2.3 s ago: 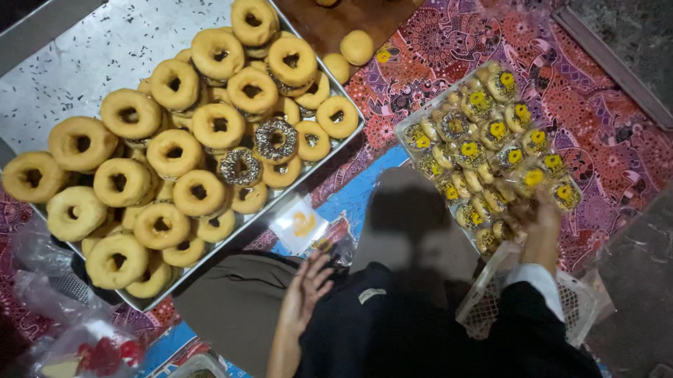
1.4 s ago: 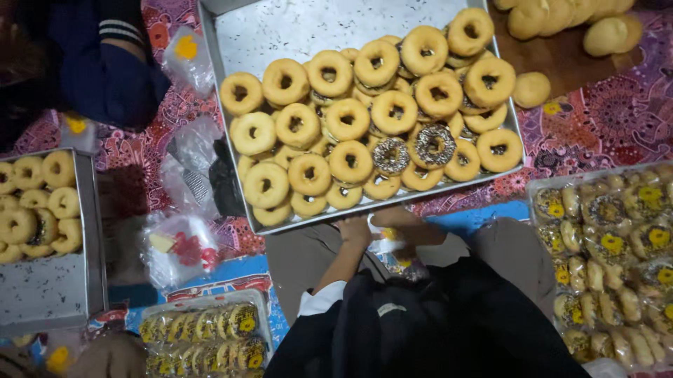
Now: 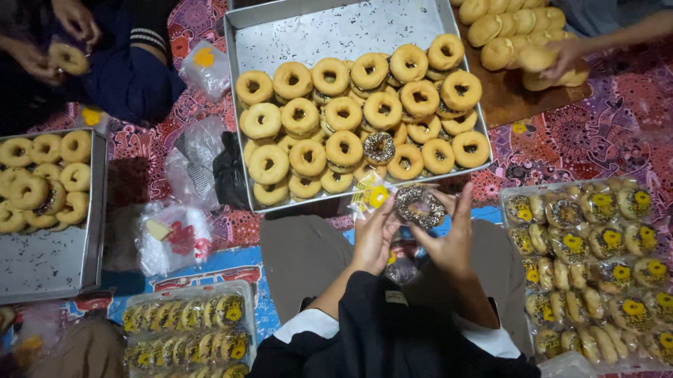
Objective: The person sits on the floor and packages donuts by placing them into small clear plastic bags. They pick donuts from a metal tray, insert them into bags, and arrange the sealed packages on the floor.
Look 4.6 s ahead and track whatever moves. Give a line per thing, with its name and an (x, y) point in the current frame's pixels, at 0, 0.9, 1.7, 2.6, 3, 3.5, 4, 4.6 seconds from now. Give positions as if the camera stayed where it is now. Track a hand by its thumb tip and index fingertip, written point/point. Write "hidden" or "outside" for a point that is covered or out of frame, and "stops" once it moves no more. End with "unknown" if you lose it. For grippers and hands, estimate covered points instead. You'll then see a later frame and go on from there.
chocolate sprinkle donut: (420, 207) (393, 199) (386, 275) (344, 262) (310, 255) (424, 201) stops
golden donut with sprinkles: (344, 149) (344, 149) (344, 149) (344, 149) (344, 149) (344, 149) (344, 149) (361, 147)
clear bag with yellow logo: (371, 196) (390, 199) (392, 269) (343, 264) (310, 255) (424, 201) stops
clear bag with yellow logo: hidden hidden hidden hidden hidden (377, 222) (368, 209) (309, 191)
left hand: (384, 202)/(382, 188) (388, 205)/(386, 198) (386, 250)/(390, 247) (322, 247)/(328, 246) (304, 273)/(303, 268) (380, 239)/(366, 210) (359, 221)/(350, 212) (293, 183)/(317, 173)
right hand: (414, 224)/(475, 185) (400, 223)/(421, 181) (440, 233)/(436, 216) (357, 227)/(345, 235) (332, 258)/(335, 253) (382, 206)/(385, 195) (367, 243)/(365, 231) (361, 165)/(367, 155)

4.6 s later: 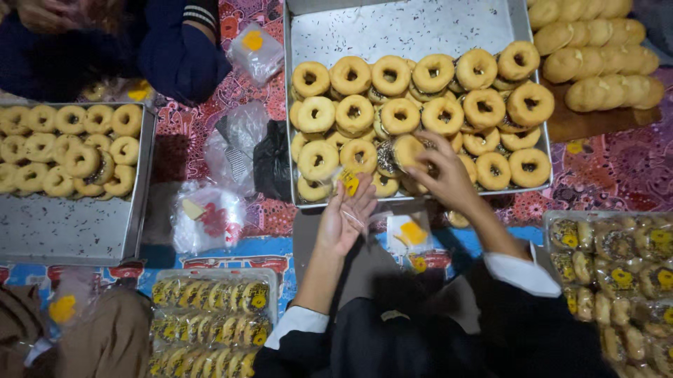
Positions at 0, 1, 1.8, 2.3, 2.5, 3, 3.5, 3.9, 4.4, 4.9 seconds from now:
golden donut with sprinkles: (409, 154) (433, 257) (414, 297) (348, 270) (419, 236) (463, 216) stops
chocolate sprinkle donut: (387, 160) (387, 160) (387, 160) (387, 160) (387, 160) (387, 160) (387, 160) (395, 158) (421, 235) (412, 221)
clear bag with yellow logo: (352, 194) (434, 254) (415, 298) (348, 270) (420, 236) (463, 216) stops
clear bag with yellow logo: hidden hidden hidden hidden hidden (405, 236) (366, 234) (344, 202) (387, 216) (413, 220)
left hand: (337, 184)/(361, 175) (426, 240)/(430, 235) (403, 272)/(417, 267) (338, 287)/(337, 278) (382, 277)/(375, 255) (399, 240)/(390, 218) (350, 226)/(362, 224) (327, 206)/(345, 195) (396, 218)/(387, 200) (409, 214)/(423, 211)
right hand: (411, 175)/(419, 164) (451, 239)/(446, 228) (411, 285)/(406, 276) (363, 270)/(364, 266) (434, 236)/(431, 227) (382, 211)/(381, 199) (392, 261)/(390, 239) (387, 177)/(410, 130) (418, 255)/(482, 214) (422, 257)/(473, 211)

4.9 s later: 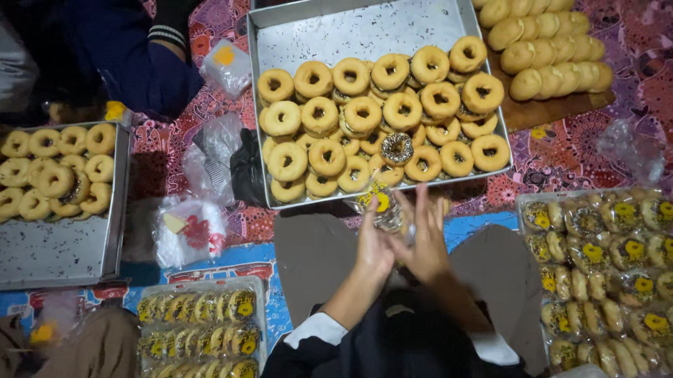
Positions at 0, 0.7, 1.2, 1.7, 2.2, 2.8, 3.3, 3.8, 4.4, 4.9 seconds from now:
chocolate sprinkle donut: hidden hidden hidden hidden hidden (512, 264) (532, 317) hidden hidden hidden
golden donut with sprinkles: (442, 206) (442, 206) (442, 206) (442, 206) (454, 230) (472, 265) (497, 328) hidden hidden hidden
chocolate sprinkle donut: (385, 211) (405, 272) (395, 275) (318, 254) (426, 213) (444, 259) (484, 296) (466, 298) (432, 277) (461, 277)
clear bag with yellow logo: hidden hidden hidden hidden hidden (512, 264) (532, 317) hidden hidden hidden
clear bag with yellow logo: (442, 206) (442, 206) (442, 206) (442, 206) (454, 230) (472, 265) (497, 328) hidden hidden hidden
clear bag with yellow logo: (380, 207) (404, 269) (393, 274) (317, 252) (428, 210) (459, 254) (499, 294) (480, 297) (450, 276) (478, 275)
left hand: (373, 202)/(390, 199) (395, 243)/(402, 250) (373, 265)/(390, 260) (310, 267)/(307, 264) (417, 220)/(409, 208) (445, 242)/(475, 266) (487, 296)/(496, 320) (486, 305)/(487, 275) (452, 279)/(450, 256) (479, 277)/(477, 260)
right hand: (387, 239)/(425, 190) (405, 254)/(399, 240) (387, 288)/(383, 276) (340, 246)/(339, 246) (429, 200)/(435, 197) (504, 257)/(495, 217) (529, 311)/(503, 290) (647, 277)/(636, 262) (619, 312)/(617, 319) (593, 305)/(608, 302)

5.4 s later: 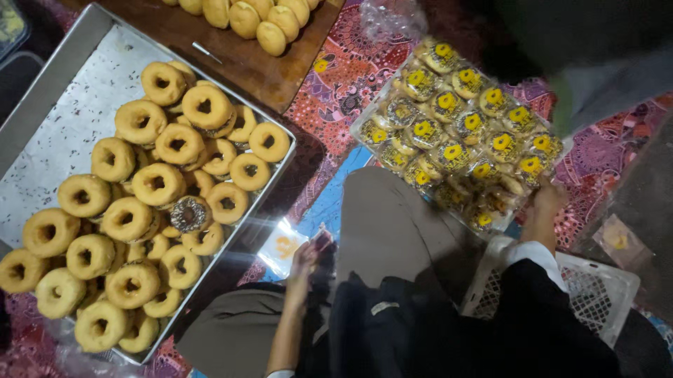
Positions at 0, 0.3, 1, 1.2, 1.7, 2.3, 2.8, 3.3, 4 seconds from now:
golden donut with sprinkles: (131, 285) (131, 285) (131, 285) (131, 285) (134, 288) (264, 314) (277, 299) (290, 325) (311, 350)
clear bag with yellow logo: hidden hidden (268, 274) (211, 305) (126, 374) outside (229, 338) (263, 365) (297, 375)
left hand: (311, 256)/(308, 243) (257, 275)/(254, 267) (280, 264)/(262, 259) (246, 294)/(252, 284) (145, 355)/(159, 322) (188, 327)/(178, 312) (247, 296)/(255, 273) (276, 311)/(273, 299) outside/(281, 356)
right hand: (565, 154)/(567, 158) (500, 147)/(523, 138) (266, 263)/(266, 257) (243, 327)/(229, 312) (114, 331)/(88, 275) (257, 317)/(235, 294) (296, 293)/(279, 266) (295, 301)/(283, 297) (321, 354)/(305, 335)

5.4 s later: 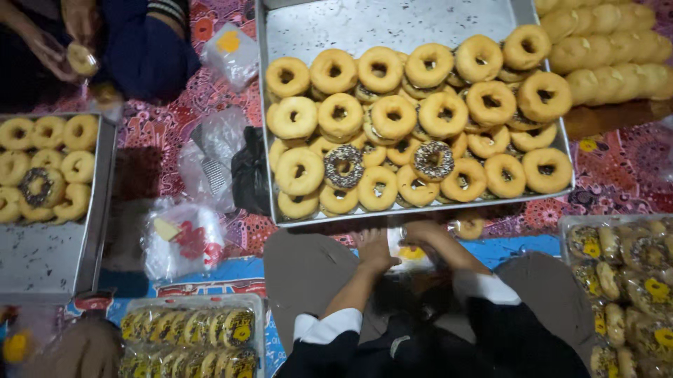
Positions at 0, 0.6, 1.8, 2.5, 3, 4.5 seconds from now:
golden donut with sprinkles: (300, 171) (297, 175) (439, 316) (431, 343) (323, 296) (479, 230)
clear bag with yellow logo: (409, 251) (272, 262) (432, 313) (432, 347) (323, 298) (479, 230)
left hand: (398, 264)/(383, 233) (256, 246)/(274, 233) (423, 288)/(427, 275) (417, 358)/(445, 343) (314, 314)/(308, 308) (276, 238)/(298, 223)
right hand: (403, 245)/(406, 242) (320, 187)/(312, 175) (451, 285)/(447, 277) (434, 370)/(426, 343) (347, 291)/(345, 291) (327, 190)/(361, 139)

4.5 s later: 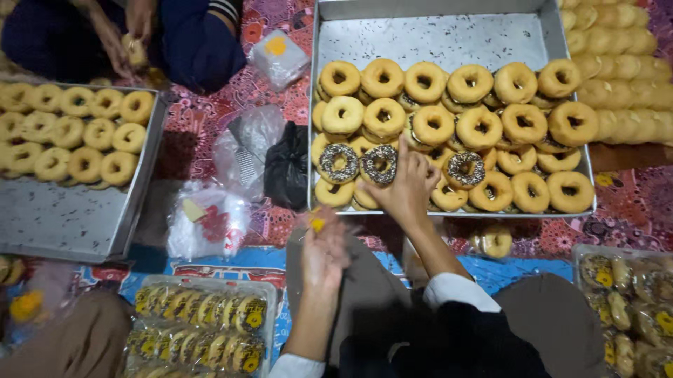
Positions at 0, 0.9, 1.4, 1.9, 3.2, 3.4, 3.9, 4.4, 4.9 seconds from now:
golden donut with sprinkles: (494, 242) (494, 242) (494, 242) (494, 242) (569, 351) outside hidden hidden hidden
chocolate sprinkle donut: (380, 165) (451, 264) (462, 338) (420, 330) (552, 333) outside hidden hidden hidden
clear bag with yellow logo: (494, 242) (494, 242) (494, 242) (494, 242) (569, 351) outside hidden hidden hidden
clear bag with yellow logo: (320, 229) (451, 256) (471, 336) (422, 331) (559, 334) outside hidden hidden hidden
left hand: (307, 221)/(328, 211) (449, 269)/(421, 232) (461, 328)/(469, 325) (402, 296)/(413, 297) (538, 321)/(578, 361) outside (551, 373)/outside (530, 356)/(544, 376) (507, 340)/(516, 353)
right hand: (366, 180)/(408, 134) (476, 281)/(476, 262) (507, 322)/(508, 307) (430, 301)/(414, 299) (607, 350)/(569, 296) outside outside outside outside

